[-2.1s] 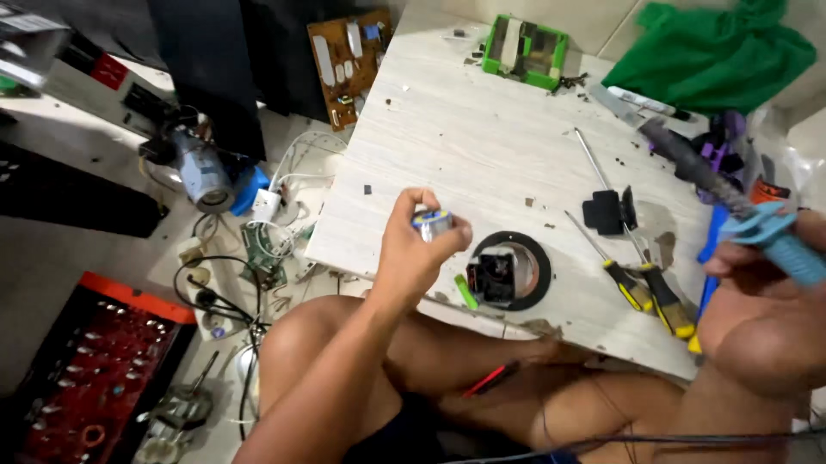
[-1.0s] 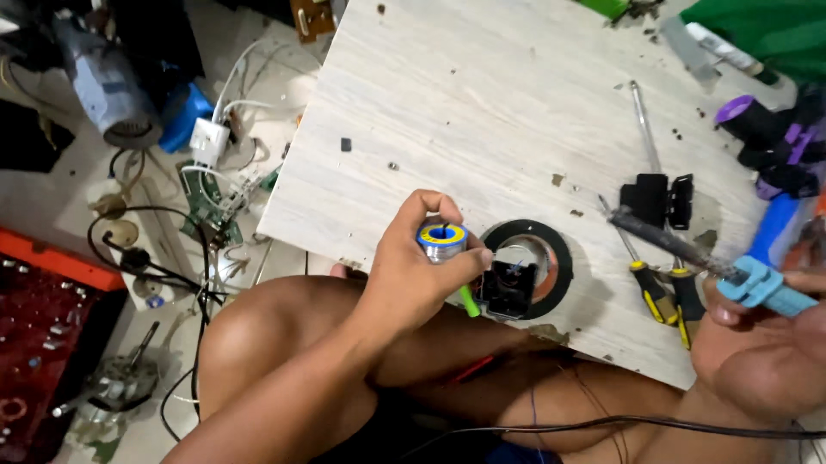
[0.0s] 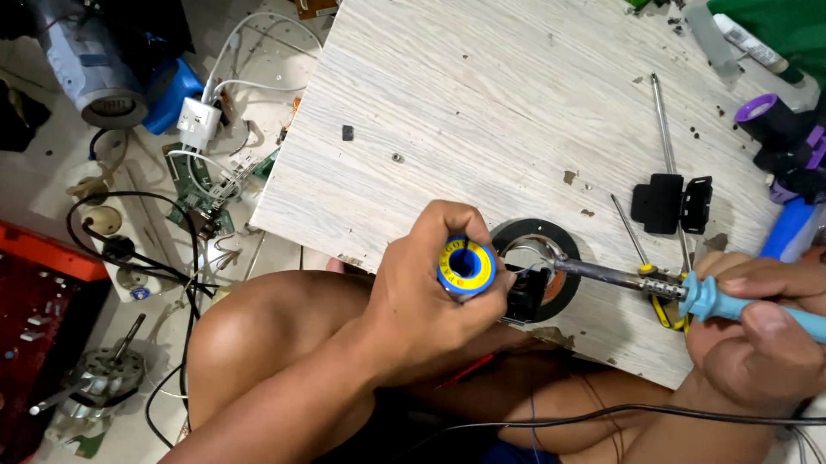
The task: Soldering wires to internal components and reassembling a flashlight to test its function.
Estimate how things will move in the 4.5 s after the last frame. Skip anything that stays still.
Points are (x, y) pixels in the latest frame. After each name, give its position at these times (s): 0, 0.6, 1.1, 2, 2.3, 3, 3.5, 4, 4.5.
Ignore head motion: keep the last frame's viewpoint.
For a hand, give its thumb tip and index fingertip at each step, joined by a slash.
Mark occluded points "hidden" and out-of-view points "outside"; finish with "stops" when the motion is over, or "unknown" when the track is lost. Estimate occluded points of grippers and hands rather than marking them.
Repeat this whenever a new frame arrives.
blue and yellow solder wire spool: (466, 268) (471, 281) (473, 285) (476, 288) (476, 287) (475, 285) (396, 213) (429, 244) (427, 267)
light blue soldering iron: (697, 298) (695, 297) (695, 299) (696, 300) (694, 299) (701, 300) (755, 284) (635, 370) (655, 284)
left hand: (502, 282)/(480, 243) (503, 292)/(483, 248) (504, 291)/(489, 251) (506, 291)/(491, 254) (507, 291)/(493, 258) (506, 290)/(486, 249) (426, 206)/(403, 180) (451, 236)/(441, 214) (455, 247)/(439, 226)
right hand: (756, 318)/(745, 297) (752, 316)/(740, 294) (752, 315)/(741, 296) (755, 318)/(742, 298) (752, 317)/(742, 298) (729, 304)/(750, 294) (813, 348)/(808, 309) (633, 426)/(631, 389) (666, 318)/(646, 292)

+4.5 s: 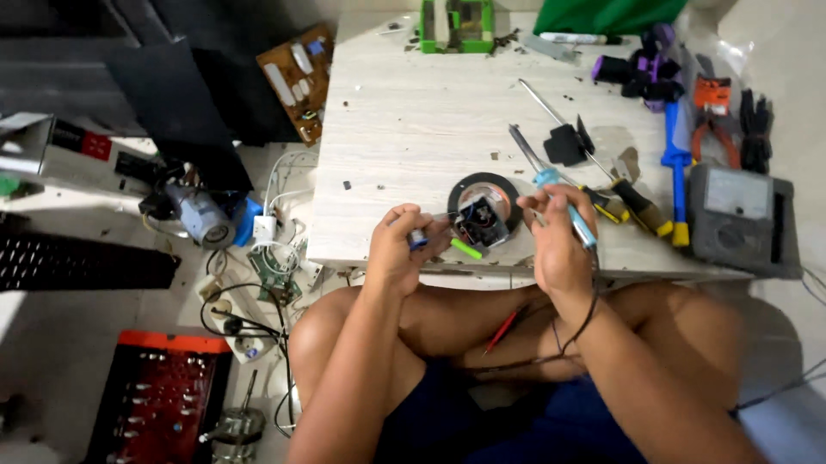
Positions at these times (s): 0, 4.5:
blue and yellow solder wire spool: (417, 237) (453, 246)
light blue soldering iron: (547, 179) (610, 215)
left hand: (426, 216)/(415, 210) (479, 261)/(472, 235)
right hand: (562, 194)/(549, 188) (635, 227)/(603, 245)

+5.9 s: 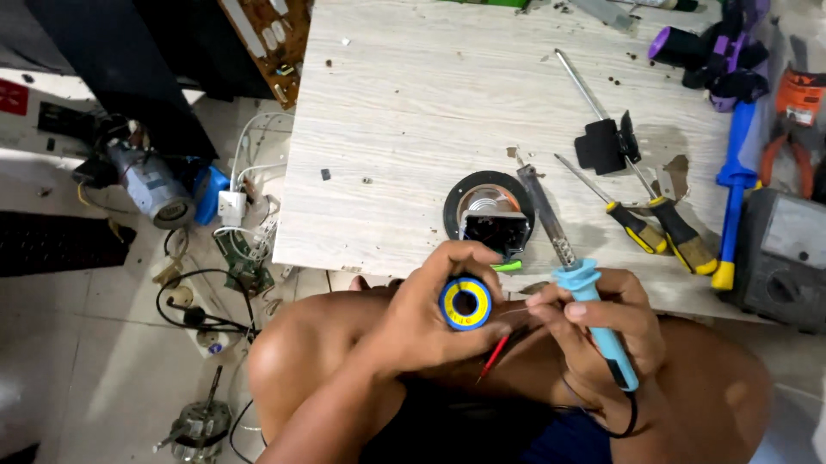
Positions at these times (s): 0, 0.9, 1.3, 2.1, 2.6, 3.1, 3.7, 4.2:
blue and yellow solder wire spool: (465, 303) (431, 285) (423, 286) (433, 278) (433, 275) (457, 302) (476, 292) (466, 300)
light blue soldering iron: (577, 277) (598, 261) (658, 283) (562, 302) (595, 317) (661, 269) (546, 199) (547, 197)
left hand: (499, 335)/(491, 263) (468, 295)/(454, 257) (452, 275)/(428, 247) (448, 268)/(428, 239) (449, 271)/(428, 239) (483, 328)/(473, 233) (500, 315)/(468, 234) (488, 326)/(470, 232)
right hand: (541, 315)/(580, 313) (561, 295)/(599, 288) (698, 323)/(705, 298) (575, 330)/(583, 305) (616, 356)/(611, 319) (704, 298)/(698, 277) (543, 240)/(549, 222) (546, 238)/(554, 221)

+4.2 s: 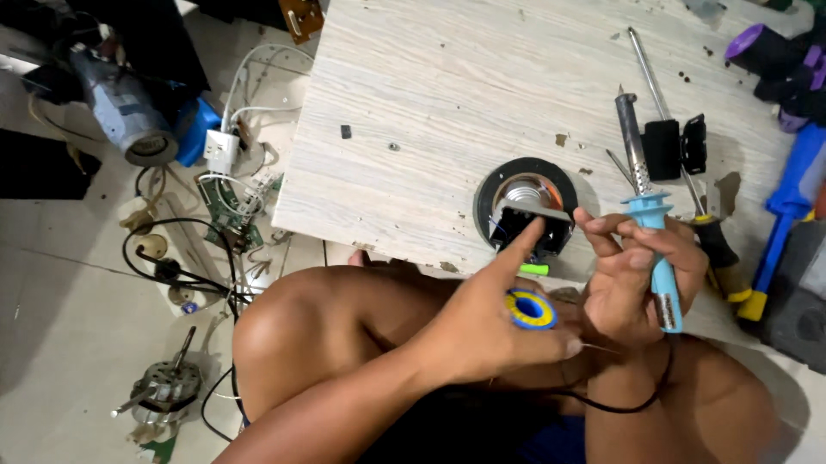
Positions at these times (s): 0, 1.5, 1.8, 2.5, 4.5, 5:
blue and yellow solder wire spool: (529, 309) (482, 274) (483, 276) (483, 275) (459, 266) (478, 266)
light blue soldering iron: (647, 208) (603, 302) (596, 302) (592, 301) (724, 266) (743, 282)
left hand: (563, 347)/(535, 231) (501, 274)/(473, 207) (500, 274)/(472, 209) (500, 273)/(470, 209) (504, 267)/(468, 203) (504, 262)/(479, 204)
right hand: (636, 255)/(649, 236) (615, 323)/(630, 307) (605, 325)/(622, 303) (601, 325)/(613, 304) (739, 311)/(753, 285) (789, 329)/(790, 302)

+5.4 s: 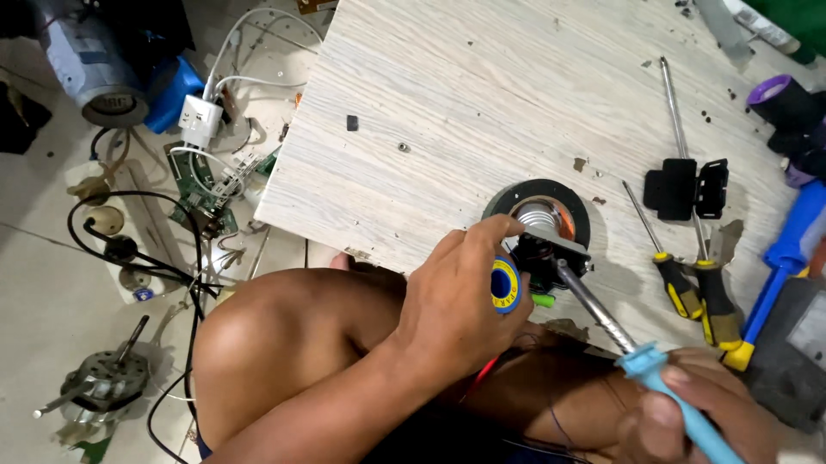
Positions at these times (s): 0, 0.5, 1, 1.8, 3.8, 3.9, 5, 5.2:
blue and yellow solder wire spool: (503, 285) (503, 289) (504, 292) (506, 293) (464, 276) (453, 267) (487, 338) (451, 307)
light blue soldering iron: (643, 362) (604, 340) (598, 337) (601, 336) (801, 406) (690, 299) (669, 346) (718, 365)
left hand: (521, 281)/(513, 219) (508, 291)/(511, 222) (509, 292)/(511, 224) (509, 292)/(511, 225) (491, 302)/(470, 223) (485, 291)/(459, 215) (522, 382)/(532, 296) (498, 334)/(482, 258)
right hand: (655, 394)/(674, 374) (611, 379)/(625, 358) (603, 371)/(626, 351) (606, 373)/(623, 349) (758, 442)/(762, 394) (696, 337)/(678, 326) (599, 381)/(651, 396) (722, 410)/(703, 386)

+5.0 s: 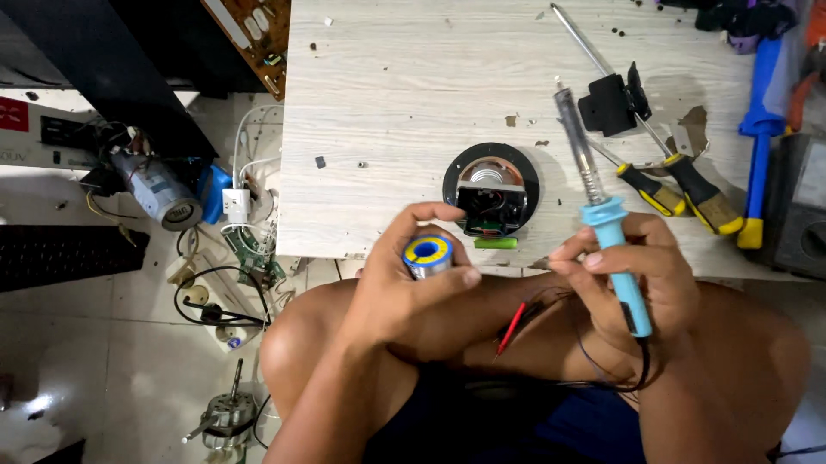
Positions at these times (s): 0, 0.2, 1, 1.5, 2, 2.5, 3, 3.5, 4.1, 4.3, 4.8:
blue and yellow solder wire spool: (427, 256) (392, 242) (412, 240) stops
light blue soldering iron: (603, 215) (661, 217) (542, 256) (549, 252) (532, 245) (532, 243) (533, 244) (539, 247) (546, 249) stops
left hand: (467, 282)/(455, 214) (438, 251)/(403, 198) (435, 235)/(399, 196) (429, 246)/(390, 193) (425, 245)/(387, 195) (426, 248)/(389, 196) (428, 246)/(389, 196) (426, 245)/(390, 196) (428, 247)/(388, 198) stops
right hand: (563, 271)/(595, 262) (683, 256)/(653, 240) (545, 283)/(566, 263) (562, 274)/(566, 259) (541, 273)/(545, 257) (546, 272)/(544, 254) (545, 273)/(545, 255) (552, 280)/(548, 252) (561, 286)/(552, 254) (563, 288)/(554, 256) (562, 279)/(552, 252)

